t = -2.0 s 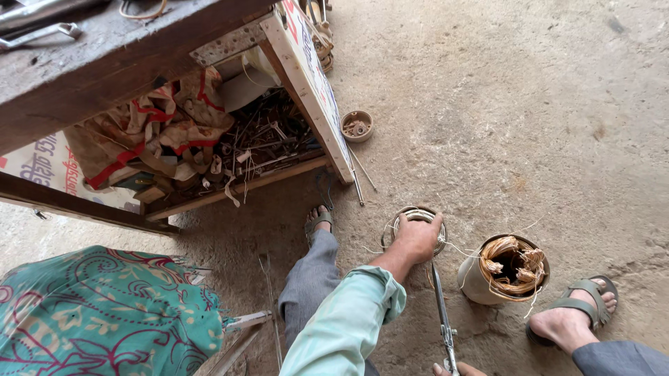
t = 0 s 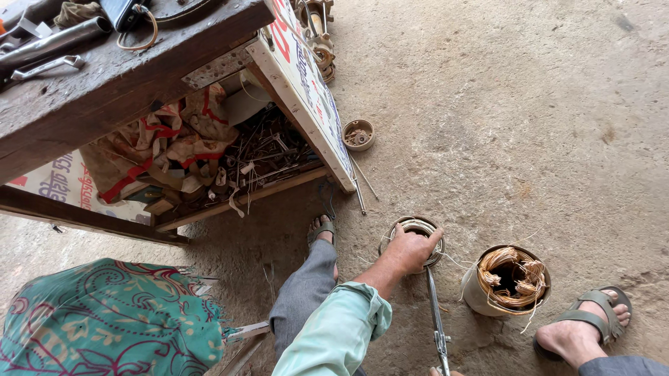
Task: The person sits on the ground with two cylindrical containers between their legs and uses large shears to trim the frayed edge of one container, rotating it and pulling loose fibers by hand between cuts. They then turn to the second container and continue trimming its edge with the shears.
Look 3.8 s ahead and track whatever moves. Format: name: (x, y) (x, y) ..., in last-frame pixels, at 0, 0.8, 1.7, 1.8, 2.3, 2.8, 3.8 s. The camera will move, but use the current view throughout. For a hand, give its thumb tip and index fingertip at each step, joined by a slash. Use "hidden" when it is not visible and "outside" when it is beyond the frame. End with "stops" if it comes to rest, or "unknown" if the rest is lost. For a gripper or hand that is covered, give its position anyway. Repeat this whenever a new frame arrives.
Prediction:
large metal shears: (440, 334) (443, 313) (433, 270) (432, 268) (435, 266) (432, 274) (429, 275)
left hand: (420, 259)/(441, 228) (414, 222)/(405, 194) (447, 288)/(446, 299) (444, 279)/(450, 295) (442, 277)/(450, 293) (444, 287)/(447, 299) (439, 286)/(441, 305)
right hand: (438, 351)/(445, 365) (453, 331)/(443, 364) (423, 282)/(423, 304) (422, 277)/(426, 302) (427, 277)/(428, 299) (420, 286)/(426, 309) (415, 288)/(430, 307)

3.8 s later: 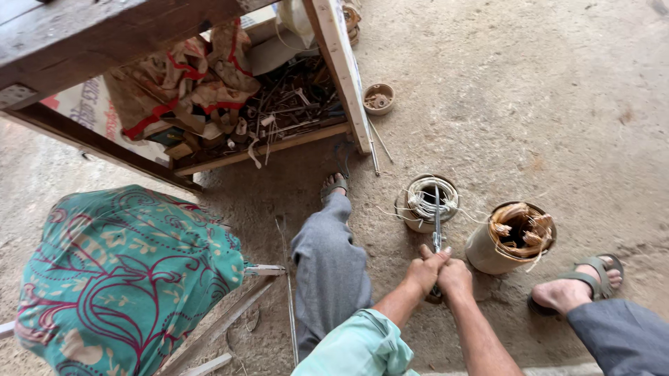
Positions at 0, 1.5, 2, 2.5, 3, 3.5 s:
large metal shears: (437, 238) (440, 289) (437, 290) (448, 285) (456, 287) (451, 287)
left hand: (446, 247)/(445, 267) (431, 214)/(427, 190) (436, 228)/(434, 211) (428, 206)/(422, 203) (436, 213)/(443, 194) (438, 215)/(445, 189)
right hand: (423, 249)/(434, 268) (430, 310)/(437, 335) (424, 311)/(431, 333) (431, 308)/(435, 327) (439, 308)/(444, 327) (433, 306)/(437, 324)

